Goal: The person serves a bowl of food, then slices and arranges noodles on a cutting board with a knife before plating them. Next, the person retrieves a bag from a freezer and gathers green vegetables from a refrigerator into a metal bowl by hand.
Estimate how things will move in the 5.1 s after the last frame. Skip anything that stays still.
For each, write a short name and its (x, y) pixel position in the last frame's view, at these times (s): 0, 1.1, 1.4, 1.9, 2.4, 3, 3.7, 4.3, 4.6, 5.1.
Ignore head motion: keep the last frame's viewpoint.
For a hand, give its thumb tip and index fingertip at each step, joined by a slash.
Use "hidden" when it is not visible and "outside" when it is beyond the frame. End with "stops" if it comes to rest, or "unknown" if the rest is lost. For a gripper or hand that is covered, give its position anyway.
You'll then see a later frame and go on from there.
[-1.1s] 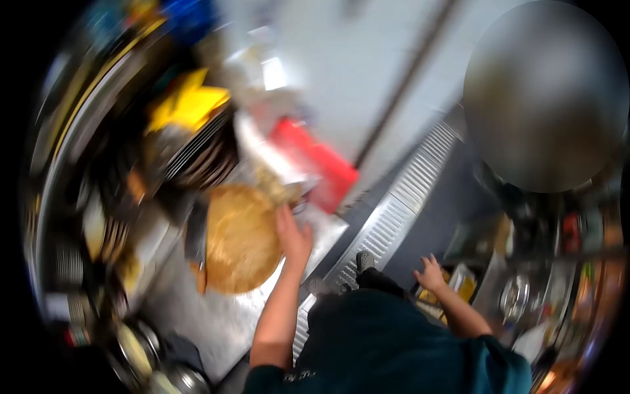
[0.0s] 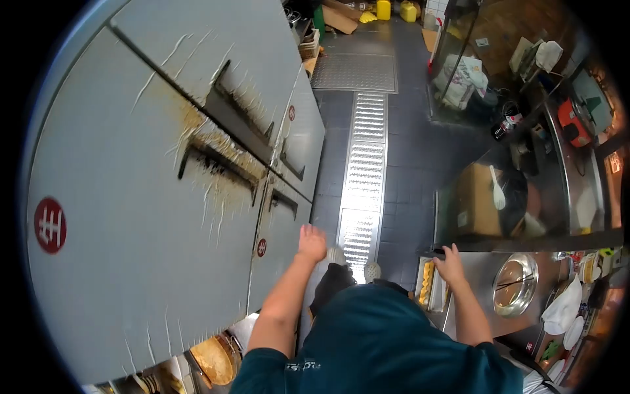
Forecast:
grey refrigerator door: (300, 133) (316, 126) (346, 120) (389, 118) (396, 119) stops
metal bowl of chopped greens: hidden hidden (285, 174) (285, 174) (301, 170) (324, 165) (327, 157) (330, 167) (336, 167) (340, 167)
left hand: (321, 242)/(319, 233) (364, 145)/(364, 145) (381, 137)/(380, 139) (297, 177)/(298, 179) unknown
right hand: (435, 260)/(445, 247) (387, 102)/(392, 96) (363, 94)/(365, 89) (372, 75)/(371, 71) unknown

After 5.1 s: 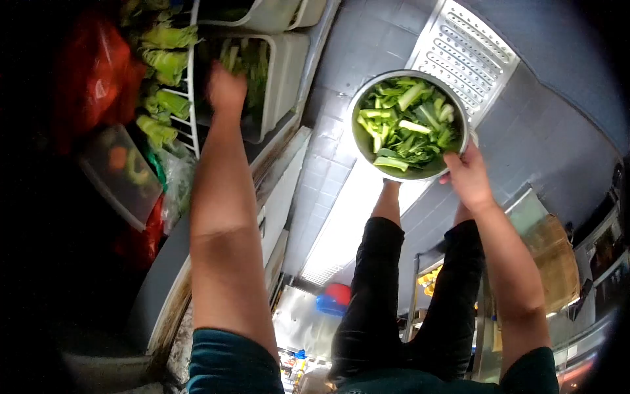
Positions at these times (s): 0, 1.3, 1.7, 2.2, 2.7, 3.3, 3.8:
metal bowl of chopped greens: (408, 125) (410, 121) (412, 117) (429, 134) outside outside outside
bunch of leafy green stalks: (232, 59) (225, 87) (249, 93) (243, 172) outside outside outside
left hand: (240, 74)/(216, 64) (230, 89)/(220, 80) (251, 104)/(244, 95) (262, 170)/(253, 162) outside outside outside
right hand: (446, 150)/(444, 129) (453, 153)/(452, 128) (452, 147)/(451, 129) (475, 181)/(472, 155) unknown

